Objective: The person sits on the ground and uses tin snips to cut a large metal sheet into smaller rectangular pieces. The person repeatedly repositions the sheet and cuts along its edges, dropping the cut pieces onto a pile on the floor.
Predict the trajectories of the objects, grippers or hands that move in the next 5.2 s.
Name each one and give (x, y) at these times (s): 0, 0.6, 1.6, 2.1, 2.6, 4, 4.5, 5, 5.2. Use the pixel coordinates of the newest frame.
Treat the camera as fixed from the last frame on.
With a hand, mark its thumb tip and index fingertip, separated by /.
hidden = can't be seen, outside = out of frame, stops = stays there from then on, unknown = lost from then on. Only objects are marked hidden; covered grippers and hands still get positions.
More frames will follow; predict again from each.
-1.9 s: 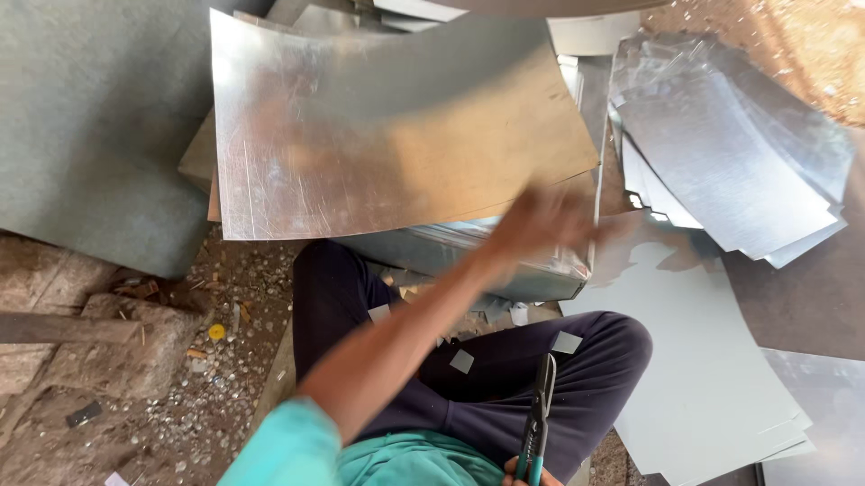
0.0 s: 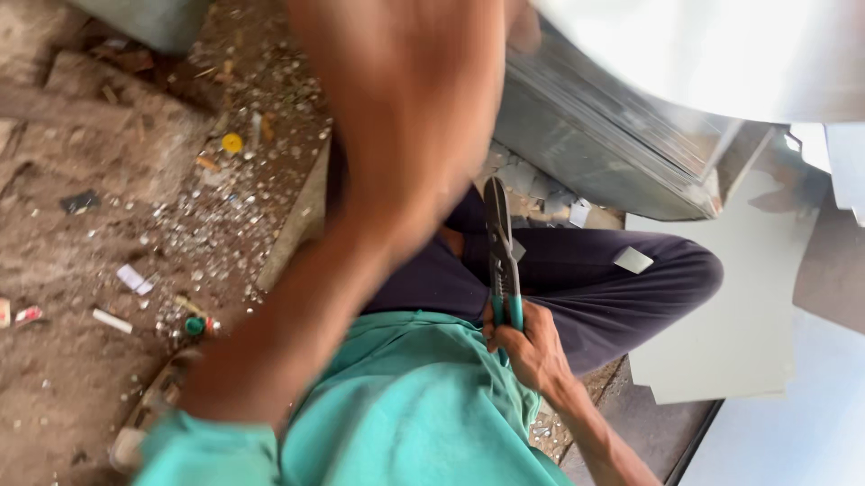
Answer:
tin snips with teal handles: (503, 257) (482, 256) (483, 238) (493, 237) (566, 306) (550, 351) (525, 338) (536, 297) (531, 290)
large shiny metal sheet: (703, 54) (581, 126) (556, 126) (586, 131) (519, 141) (528, 75) (566, 68) (629, 44) (633, 17)
left hand: outside (453, 185)/(454, 174) (451, 176)/(449, 176) (475, 47)/(452, 114) (593, 229)/(590, 214) (644, 261)/(628, 270) (665, 261)/(645, 206) (579, 171)/(569, 113) (549, 68)/(536, 56)
right hand: (503, 331)/(490, 323) (495, 343)/(457, 291) (501, 315)/(483, 298) (511, 313)/(501, 309) (536, 380)/(523, 329) (529, 364)/(523, 358) (511, 354)/(505, 350) (517, 351)/(508, 346) (513, 346)/(505, 342)

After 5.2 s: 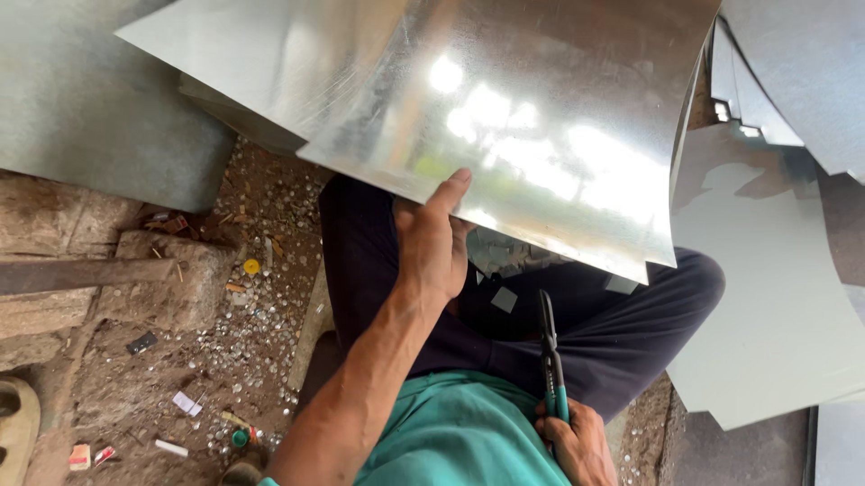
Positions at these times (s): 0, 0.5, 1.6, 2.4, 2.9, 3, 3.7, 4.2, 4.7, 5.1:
tin snips with teal handles: (551, 358) (560, 353) (490, 301) (501, 302) (587, 341) (625, 367) (614, 335) (613, 335) (639, 370) (614, 367)
large shiny metal sheet: (520, 121) (435, 6) (499, 180) (504, 190) (524, 202) (480, 199) (459, 215) (458, 218) (469, 205) (460, 192)
left hand: (463, 177)/(456, 169) (402, 35)/(401, 29) (427, 252)/(432, 251) (434, 266)/(439, 263) (500, 206)/(494, 249) (561, 251)/(552, 277) (597, 278)/(599, 269) (596, 279)/(597, 270) (643, 281)/(638, 278) (435, 237)/(456, 222)
right hand: (547, 422)/(540, 419) (553, 412)/(542, 408) (505, 381)/(478, 345) (518, 372)/(509, 362) (582, 421)/(555, 367) (582, 440)/(579, 388) (579, 407)/(578, 365) (580, 407)/(571, 380) (628, 425)/(622, 420) (608, 424)/(599, 423)

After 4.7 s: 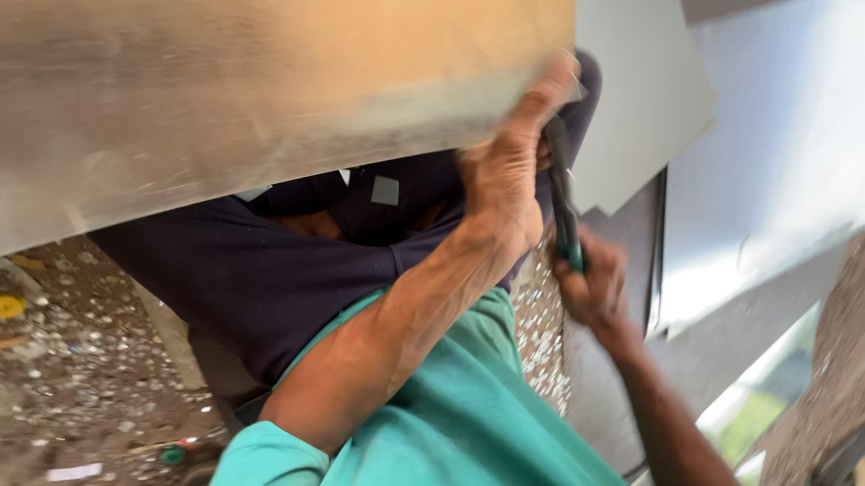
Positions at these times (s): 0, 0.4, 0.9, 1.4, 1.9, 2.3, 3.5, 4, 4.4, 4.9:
tin snips with teal handles: (564, 196) (536, 196) (451, 210) (372, 207) (374, 199) (466, 228) (499, 212) (538, 219) (497, 226) (458, 222)
large shiny metal sheet: (270, 92) (239, 83) (396, 38) (342, 63) (343, 72) (266, 104) (292, 101) (257, 93) (260, 89) (448, 50)
left hand: (548, 105)/(537, 94) (248, 177)/(267, 133) (242, 185)/(249, 203) (251, 188)/(269, 189) (251, 181)/(269, 197) (272, 136)/(319, 191) (450, 135)/(434, 123) (535, 129)/(511, 125) outside/(65, 100) (350, 167)/(353, 162)
right hand: (568, 258)/(561, 255) (547, 257)/(538, 257) (487, 298)/(465, 289) (432, 292)/(380, 257) (432, 270)/(422, 267) (502, 294)/(469, 271) (517, 285)/(509, 279) (527, 290)/(514, 287) (516, 283)/(514, 283) (497, 320)/(448, 280)

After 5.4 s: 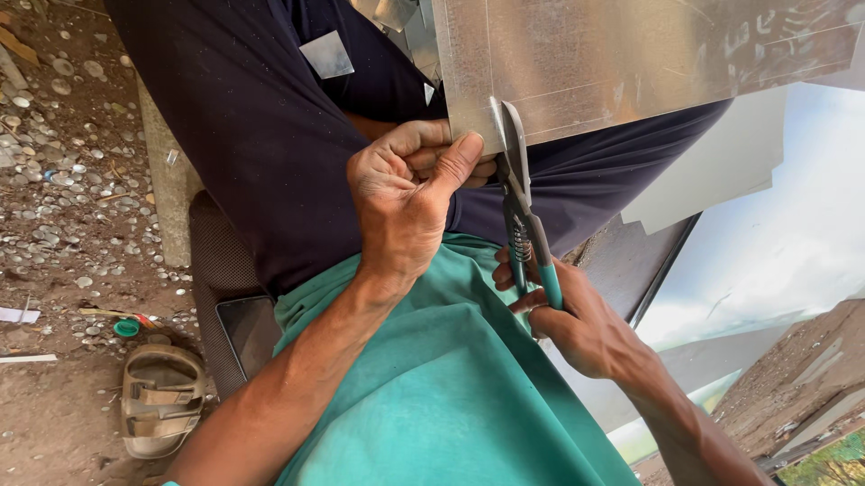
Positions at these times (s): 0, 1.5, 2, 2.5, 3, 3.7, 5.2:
tin snips with teal handles: (523, 205) (597, 188) (599, 192) (590, 219) (493, 216) (507, 196) (334, 117)
large shiny metal sheet: (635, 57) (473, 13) (511, 9) outside hidden hidden hidden
left hand: (475, 136)/(476, 129) (618, 123)/(619, 105) (627, 129)/(628, 108) (624, 179)/(629, 125) outside unknown
right hand: (542, 326)/(498, 262) (547, 281)/(543, 222) (565, 266)/(561, 251) (561, 279)/(556, 264) (493, 284)/(486, 267) (498, 269)/(490, 256) (419, 263)/(340, 183)

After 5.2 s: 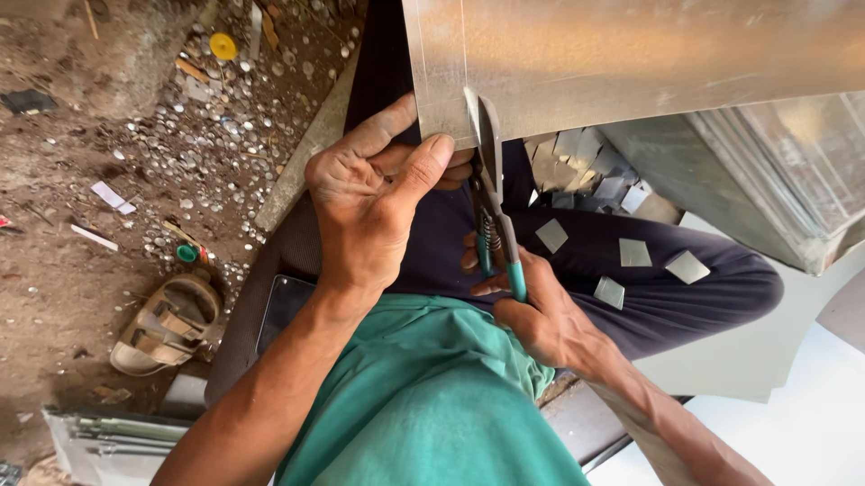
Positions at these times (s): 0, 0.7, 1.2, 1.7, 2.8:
tin snips with teal handles: (493, 200) (501, 189) (576, 308) (597, 283) (688, 309)
large shiny metal sheet: (622, 57) (626, 63) (518, 128) (515, 131) (470, 104)
left hand: (436, 149)/(430, 100) (424, 49)/(432, 83) (591, 219)/(593, 214) (604, 225)/(604, 211) (690, 235)/(687, 219)
right hand: (506, 317)/(468, 241) (523, 296)/(509, 279) (535, 394)/(529, 329) (564, 373)/(554, 315) (621, 368)/(611, 353)

